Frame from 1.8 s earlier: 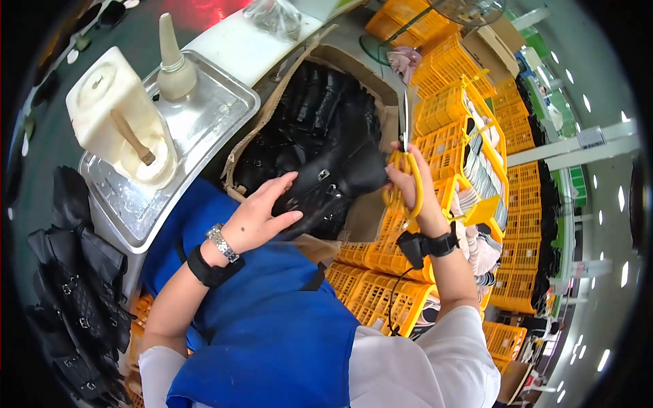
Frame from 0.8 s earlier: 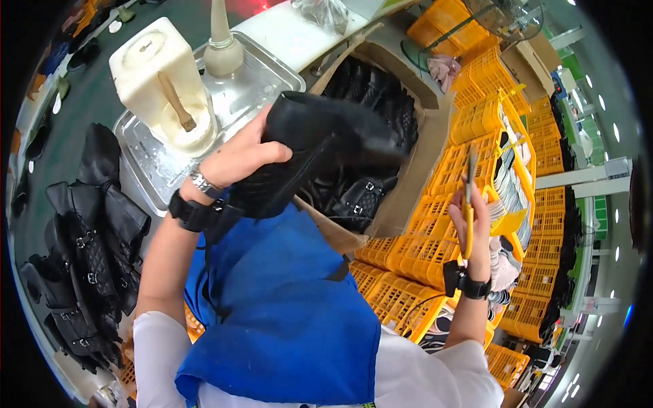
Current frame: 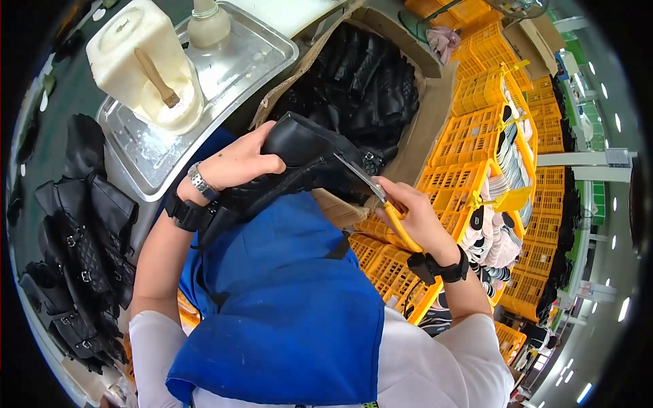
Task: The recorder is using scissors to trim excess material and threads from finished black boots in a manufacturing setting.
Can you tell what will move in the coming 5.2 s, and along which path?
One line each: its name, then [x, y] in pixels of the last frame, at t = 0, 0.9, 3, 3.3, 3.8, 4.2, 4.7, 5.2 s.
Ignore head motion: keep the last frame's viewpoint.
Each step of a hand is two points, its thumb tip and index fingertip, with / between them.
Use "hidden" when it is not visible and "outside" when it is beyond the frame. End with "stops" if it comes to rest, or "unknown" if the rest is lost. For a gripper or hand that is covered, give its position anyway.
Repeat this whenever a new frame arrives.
yellow-handled scissors: [386, 202] [378, 208] [378, 210] [398, 176] [373, 161] [355, 153] [359, 158] [393, 166]
black buckled boot upper: [301, 161] [299, 168] [300, 172] [295, 168] [29, 273] [84, 178] [79, 176] [89, 177]
right hand: [381, 214]/[377, 180] [370, 222]/[369, 190] [363, 224]/[364, 193] [381, 191]/[381, 165] [365, 157]/[361, 142] [345, 154]/[340, 136] [356, 162]/[349, 147] [380, 164]/[390, 154]

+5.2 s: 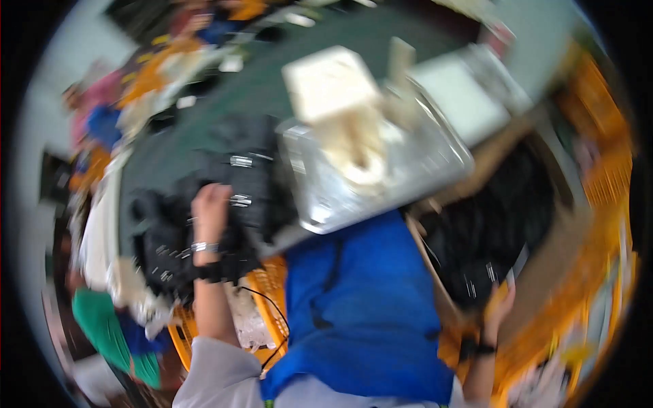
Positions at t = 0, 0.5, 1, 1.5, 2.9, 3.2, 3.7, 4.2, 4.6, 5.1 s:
yellow-handled scissors: [505, 288] [480, 273] [473, 260] [503, 283] [559, 300] [554, 303] [530, 287] [519, 284] [520, 322] [492, 329]
black buckled boot upper: [477, 280] [477, 280] [475, 277] [473, 274] [512, 265] [508, 301] [536, 375] [549, 340] [473, 280] [472, 284]
thin white string: [441, 261] [441, 261] [441, 261] [441, 261] [472, 286] [467, 304] hidden hidden hidden hidden
left hand: [225, 190]/[221, 188] [238, 204]/[219, 182] [276, 207]/[267, 182] [302, 218]/[300, 194] [431, 250]/[440, 225] [472, 261]/[478, 241] [444, 265]/[463, 244] [455, 267]/[471, 232] [419, 249]/[438, 221] [419, 259]/[439, 239]
right hand: [496, 282]/[507, 276] [477, 270]/[490, 267] [473, 269]/[479, 256] [500, 277]/[511, 281] [537, 292]/[567, 278] [527, 295]/[562, 281] [506, 289]/[529, 264] [516, 278]/[524, 266] [506, 321]/[524, 296] [482, 335]/[495, 307]

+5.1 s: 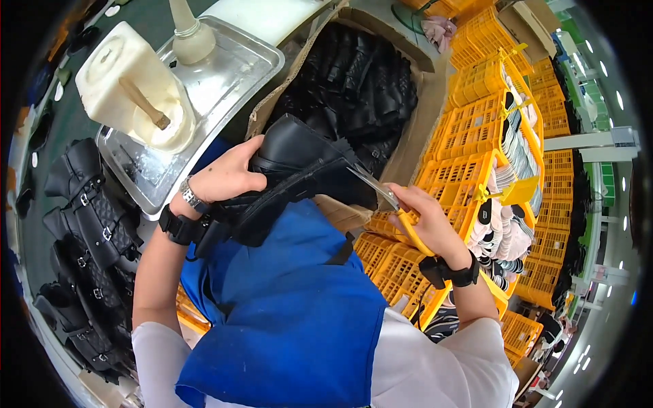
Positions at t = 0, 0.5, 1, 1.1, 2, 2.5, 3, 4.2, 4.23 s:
yellow-handled scissors: [400, 210] [391, 215] [388, 213] [387, 214] [386, 218] [411, 197] [369, 168] [307, 86] [311, 83]
black buckled boot upper: [296, 171] [303, 177] [307, 180] [307, 181] [310, 184] [308, 182] [63, 214] [72, 234] [72, 234]
thin white string: hidden hidden hidden hidden hidden hidden [323, 197] [304, 188] [306, 187]
left hand: [265, 181]/[279, 149] [267, 184]/[278, 151] [274, 188]/[285, 158] [274, 187]/[284, 156] [279, 187]/[287, 153] [279, 187]/[291, 157] [85, 258]/[55, 214] [262, 207]/[259, 178] [266, 209]/[263, 179]
right hand: [393, 221]/[388, 187] [377, 232]/[375, 199] [374, 228]/[372, 195] [373, 230]/[371, 198] [372, 232]/[372, 200] [393, 207]/[392, 183] [369, 157]/[365, 136] [309, 68]/[291, 69] [312, 65]/[297, 66]

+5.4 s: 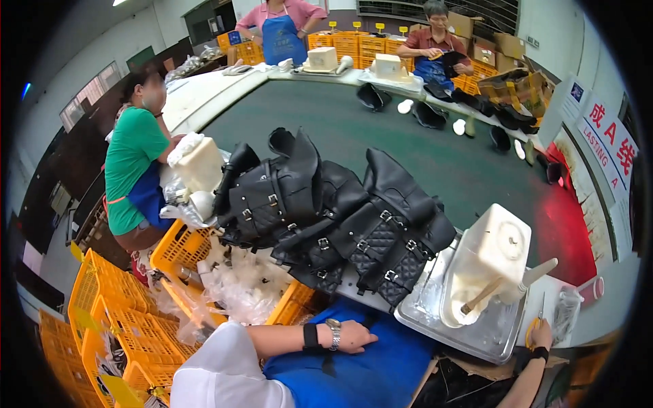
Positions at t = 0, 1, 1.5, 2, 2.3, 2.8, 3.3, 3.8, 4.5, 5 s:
cardboard box of boot uppers: [474, 388] [474, 388] outside outside [482, 394] [480, 397] [483, 402] stops
thin white string: hidden [488, 377] [488, 377] [488, 377] [488, 377] [488, 377] [494, 375] [472, 355] [477, 355] [470, 364]
left hand: [361, 351]/[374, 340] [434, 371]/[450, 361] [454, 355]/[449, 345] [477, 360]/[470, 349] [481, 348]/[479, 335] [447, 375]/[459, 361] [401, 376]/[422, 370] [372, 365]/[395, 356] [375, 365]/[399, 357] [411, 382]/[431, 367]
right hand: [537, 332]/[547, 323] outside outside outside outside outside [487, 380]/[485, 376] [454, 364]/[442, 363] [450, 361]/[448, 368] [511, 356]/[515, 359]

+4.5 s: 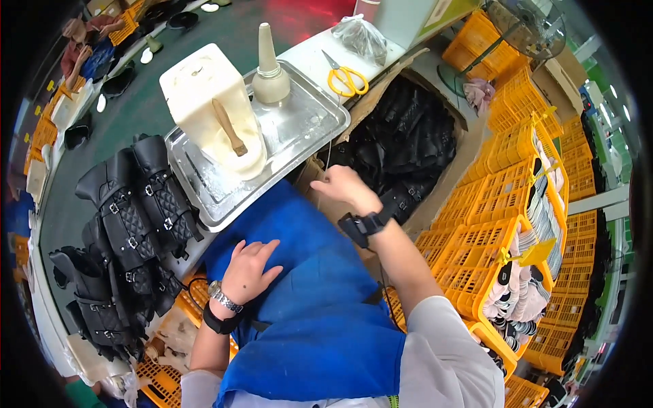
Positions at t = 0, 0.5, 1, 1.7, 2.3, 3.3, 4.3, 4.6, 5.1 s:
cardboard box of boot uppers: [398, 153] [398, 153] [398, 153] [398, 153] [394, 150] [411, 162] [403, 173] [412, 178] [410, 159]
thin white string: [331, 148] [343, 156] [344, 167] [303, 195] [309, 189] hidden hidden hidden hidden
left hand: [277, 269]/[275, 242] [314, 235]/[306, 207] [326, 182]/[328, 183] [300, 207]/[277, 182] [300, 193]/[297, 192] [350, 181]/[337, 158] [329, 166]/[322, 171] [342, 188]/[334, 187] [258, 268]/[251, 245]
right hand: [316, 181]/[326, 184] [355, 112]/[364, 108] [366, 118]/[369, 117] [385, 131]/[382, 129] [379, 221]/[386, 218] [452, 209]/[460, 196] [465, 251]/[460, 250] [466, 240]/[472, 241] [362, 226]/[356, 222]

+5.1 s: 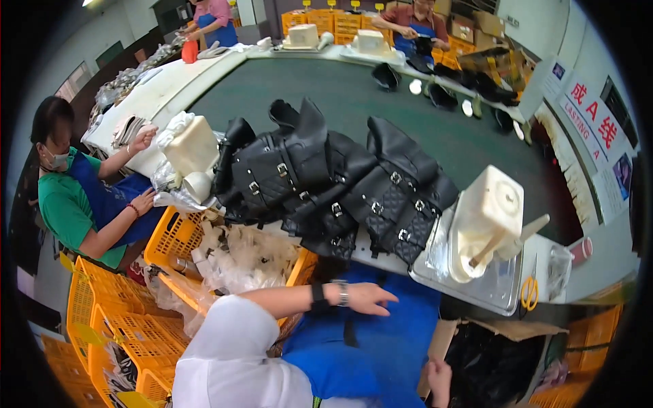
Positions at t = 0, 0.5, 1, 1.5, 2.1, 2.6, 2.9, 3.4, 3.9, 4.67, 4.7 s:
cardboard box of boot uppers: [495, 365] hidden hidden hidden [491, 366] [483, 373] stops
left hand: [385, 315]/[396, 299] [340, 281]/[327, 278] [290, 304]/[281, 301] [323, 285]/[315, 283] [338, 290]/[335, 285] [283, 312]/[282, 311] [323, 335]/[328, 327] [318, 334]/[328, 328] [319, 323]/[328, 319] [329, 313]/[335, 301] [329, 311]/[335, 299]
right hand: [434, 366]/[433, 360] [415, 340]/[407, 342] [399, 308]/[390, 313] [391, 310]/[383, 311] [417, 351]/[414, 351] [423, 349]/[425, 346] [421, 373]/[421, 369] [400, 376]/[396, 371] [404, 365]/[405, 368] [526, 299]/[529, 294] [528, 298]/[531, 294]

